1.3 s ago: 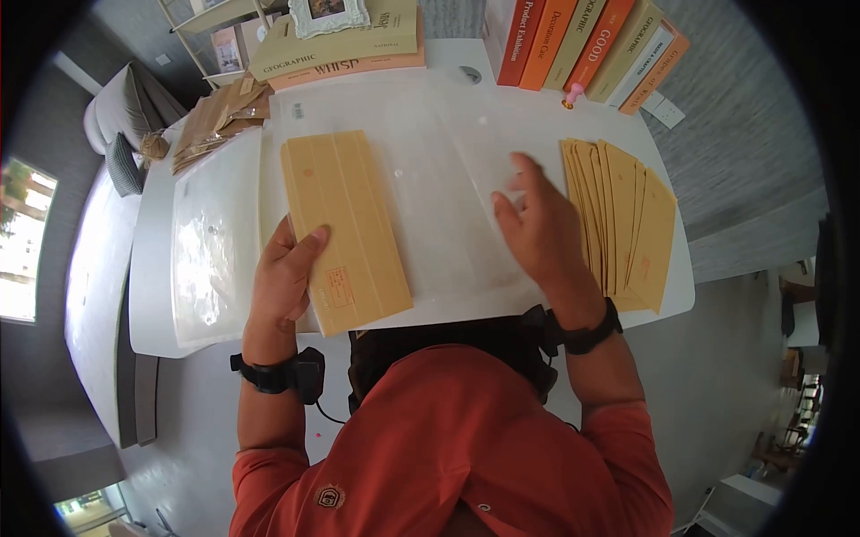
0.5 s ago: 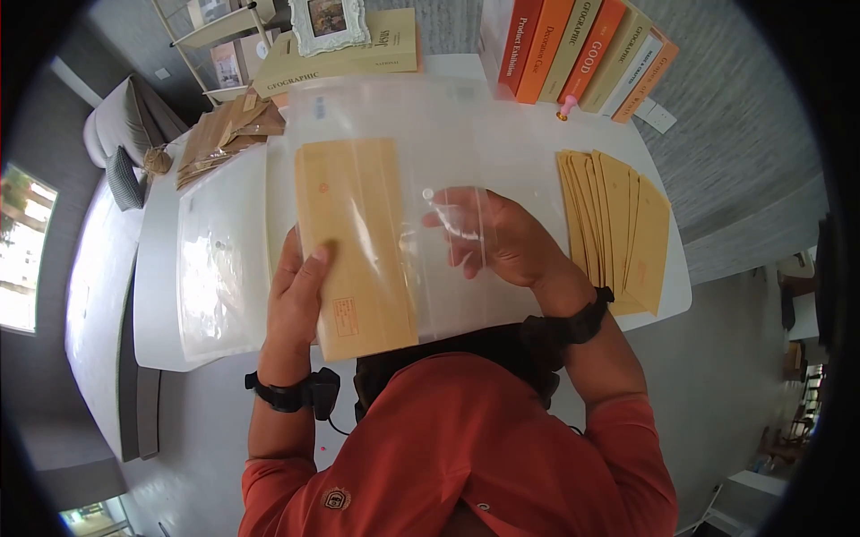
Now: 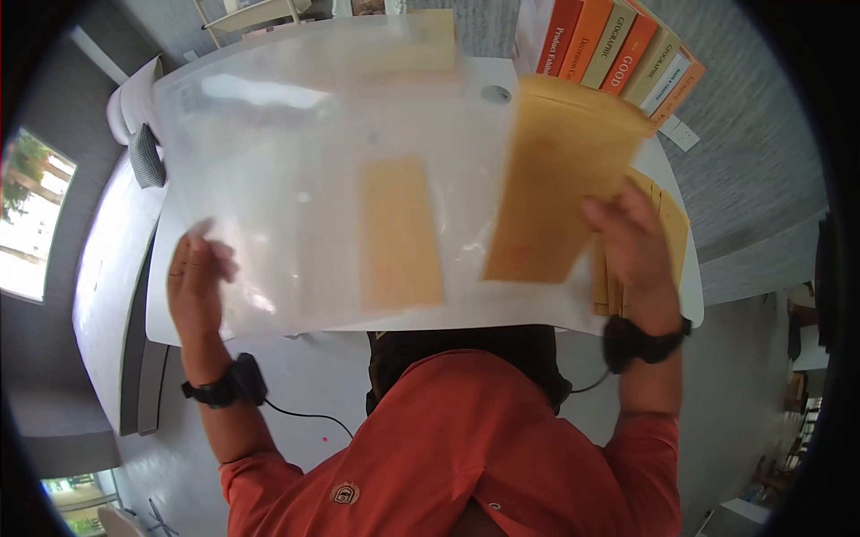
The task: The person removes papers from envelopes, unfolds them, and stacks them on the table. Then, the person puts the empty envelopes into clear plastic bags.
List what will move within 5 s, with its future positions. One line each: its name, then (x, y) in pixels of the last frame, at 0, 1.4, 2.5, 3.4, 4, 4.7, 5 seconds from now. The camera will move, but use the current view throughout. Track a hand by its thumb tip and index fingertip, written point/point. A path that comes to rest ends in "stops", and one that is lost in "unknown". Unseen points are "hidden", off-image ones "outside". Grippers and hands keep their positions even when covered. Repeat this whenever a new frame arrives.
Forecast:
clear plastic snap folder: (316, 181) (259, 237) (259, 237) hidden hidden hidden hidden
clear plastic snap folder: (423, 215) (423, 221) (477, 209) (245, 237) (254, 241) hidden hidden
yellow paper envelope: (558, 181) (668, 256) (668, 256) hidden hidden hidden hidden
yellow paper envelope: (400, 234) (396, 243) (420, 241) (672, 270) stops
stack of clear plastic folders: (249, 242) (249, 242) (249, 242) (249, 242) (253, 242) (297, 325) (294, 351)
left hand: (198, 236)/(213, 221) (359, 215)/(352, 205) (380, 233)/(397, 212) (195, 253)/(189, 247) (219, 237)/(203, 239) (253, 356)/(276, 345) (260, 366)/(258, 339)
right hand: (586, 201)/(573, 168) (458, 271)/(478, 225) (465, 245)/(457, 215) (694, 262)/(696, 253) (403, 254)/(422, 205) (328, 280)/(339, 222) (336, 291)/(348, 230)

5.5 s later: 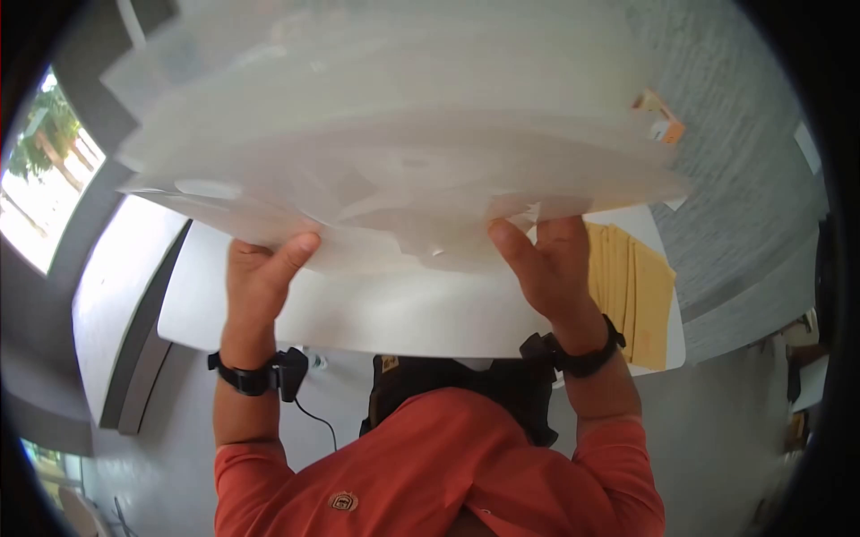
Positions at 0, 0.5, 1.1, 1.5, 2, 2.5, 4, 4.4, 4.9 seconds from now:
yellow paper envelope: (650, 306) (650, 306) (650, 306) (650, 306) (650, 306) (650, 306) (546, 286) (432, 356) (455, 324)
stack of clear plastic folders: (396, 148) (432, 181) (428, 183) (325, 242) (260, 271) (245, 271) (244, 259) stops
stack of yellow envelopes: (632, 293) (632, 293) (632, 293) (632, 293) (632, 293) (632, 293) (544, 289) (433, 355) (486, 264)
left hand: (309, 236)/(301, 209) (354, 233)/(330, 185) (358, 245)/(347, 210) (256, 246)/(258, 240) (216, 269)/(215, 271) (198, 266)/(196, 273) (429, 388)/(447, 387) (428, 371)/(446, 355) (441, 283)/(454, 262)
right hand: (493, 234)/(507, 183) (518, 222)/(531, 175) (513, 216)/(512, 193) (377, 237)/(384, 248) (279, 250)/(290, 265) (390, 321)/(397, 313) (569, 294)/(590, 260) (458, 362)/(470, 306) (575, 314)/(617, 247)

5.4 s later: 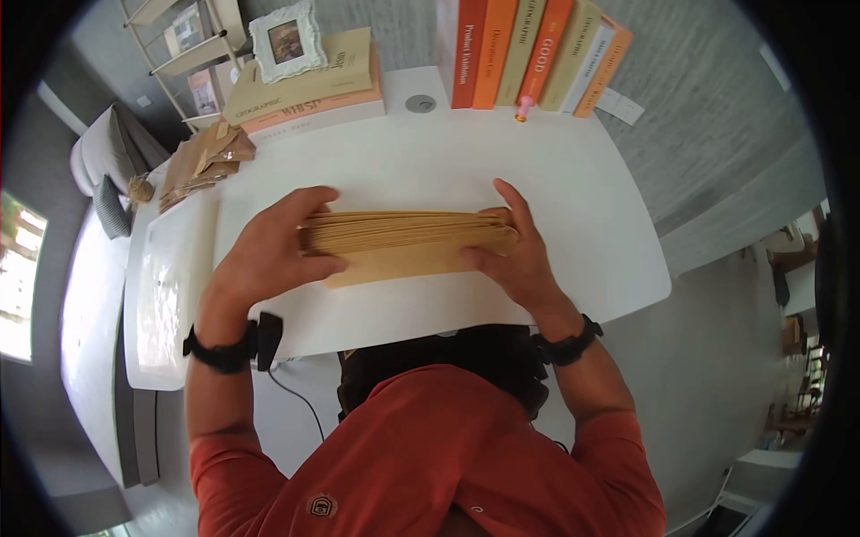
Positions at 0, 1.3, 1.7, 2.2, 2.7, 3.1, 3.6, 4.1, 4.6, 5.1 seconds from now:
yellow paper envelope: (410, 262) (387, 240) (393, 240) (402, 236) (409, 234) (408, 233) (412, 221) (412, 219) (413, 225) (395, 203)
stack of yellow envelopes: (407, 242) (386, 241) (390, 240) (408, 238) stops
left hand: (338, 269)/(332, 196) (329, 261)/(309, 225) (389, 286)/(385, 207) (408, 285)/(407, 212) (404, 290)/(411, 208) (407, 286)/(415, 204) (407, 271)/(422, 186) (406, 267)/(419, 179) (413, 266)/(437, 192) (382, 253)/(410, 160)
right hand: (461, 256)/(490, 187) (447, 228)/(457, 193) (446, 241)/(454, 203) (472, 221)/(482, 212) (484, 228)/(491, 218) (483, 231)/(489, 218) (486, 226)/(486, 209) (470, 242)/(465, 221) (469, 239)/(465, 218) (512, 195)/(499, 189)

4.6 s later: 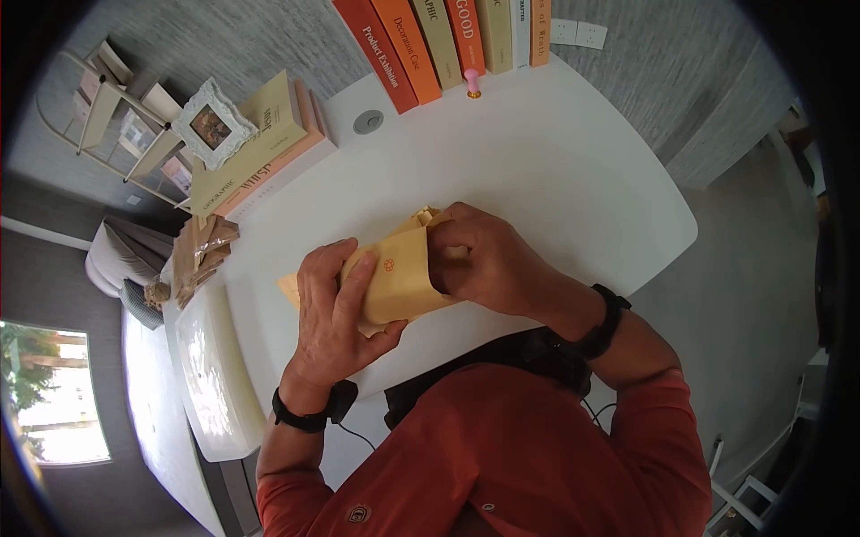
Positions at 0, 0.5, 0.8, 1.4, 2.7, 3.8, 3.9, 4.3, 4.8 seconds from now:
yellow paper envelope: (376, 279) (356, 266) (355, 253) (304, 221) (329, 227) stops
yellowish sheet music papers: hidden (437, 224) (435, 197) (470, 169) (387, 250) (428, 279) (411, 273) (368, 238) (425, 183)
left hand: (394, 315)/(375, 252) (360, 313)/(336, 230) (361, 304)/(338, 216) (310, 252)/(289, 184) (346, 241)/(352, 212) (393, 304)/(396, 286) (377, 296)/(378, 283) (339, 252)/(331, 241) (320, 254)/(349, 240)
right hand: (437, 274)/(427, 253) (466, 211)/(453, 207) (470, 187)/(461, 185) (534, 166)/(522, 166) (478, 194)/(469, 208) (485, 203)/(478, 225) (473, 195)/(466, 216) (467, 185)/(450, 202) (505, 143)/(494, 148)

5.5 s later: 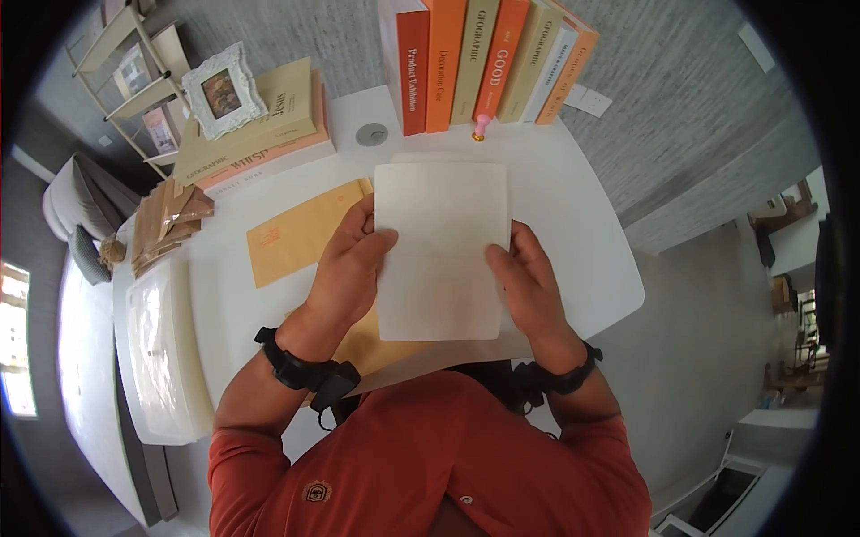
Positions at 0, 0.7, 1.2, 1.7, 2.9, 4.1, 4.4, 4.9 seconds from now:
yellow paper envelope: (368, 345) (368, 345) (368, 345) (357, 316) (366, 291) (295, 241) stops
yellowish sheet music papers: (442, 250) (590, 137) (557, 199) (559, 209) stops
left hand: (392, 235)/(398, 196) (344, 285)/(349, 265) (352, 333)/(349, 288) (373, 363)/(363, 280) (371, 338)/(368, 261) (331, 287)/(347, 217) (361, 294)/(378, 279) (368, 300)/(376, 286)
right hand: (491, 247)/(484, 228) (604, 175)/(607, 174) (531, 212)/(556, 208) (475, 299)/(477, 289) (415, 282)/(410, 255) (487, 226)/(483, 233) (477, 231)/(469, 232) (472, 247)/(468, 222)

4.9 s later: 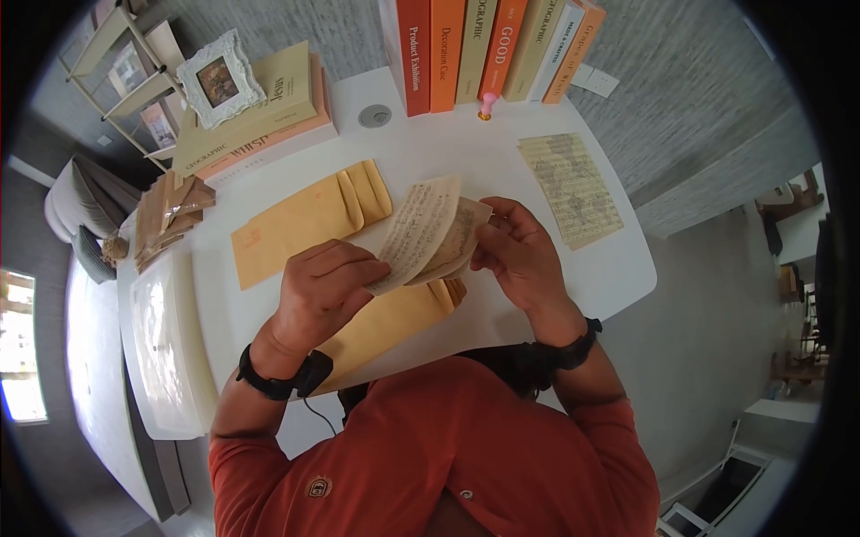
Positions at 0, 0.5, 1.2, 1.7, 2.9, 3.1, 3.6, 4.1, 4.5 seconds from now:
beige piano sheet music papers: (433, 235) (435, 245) (452, 242) (451, 249) (408, 275) (408, 272) (450, 240) (431, 221) (587, 166)
left hand: (375, 285)/(383, 270) (388, 288)/(390, 250) (412, 305)/(428, 270) (394, 277)/(396, 260) (315, 218)/(326, 226) (302, 206)/(323, 211) (338, 231)/(351, 209) (385, 224)/(401, 196) (367, 287)/(369, 260)
right hand: (483, 227)/(477, 202) (494, 218)/(492, 194) (505, 219)/(497, 200) (505, 233)/(498, 206) (465, 337)/(472, 269) (471, 321)/(481, 268) (497, 271)/(490, 247) (494, 223)/(487, 216) (622, 161)/(617, 161)

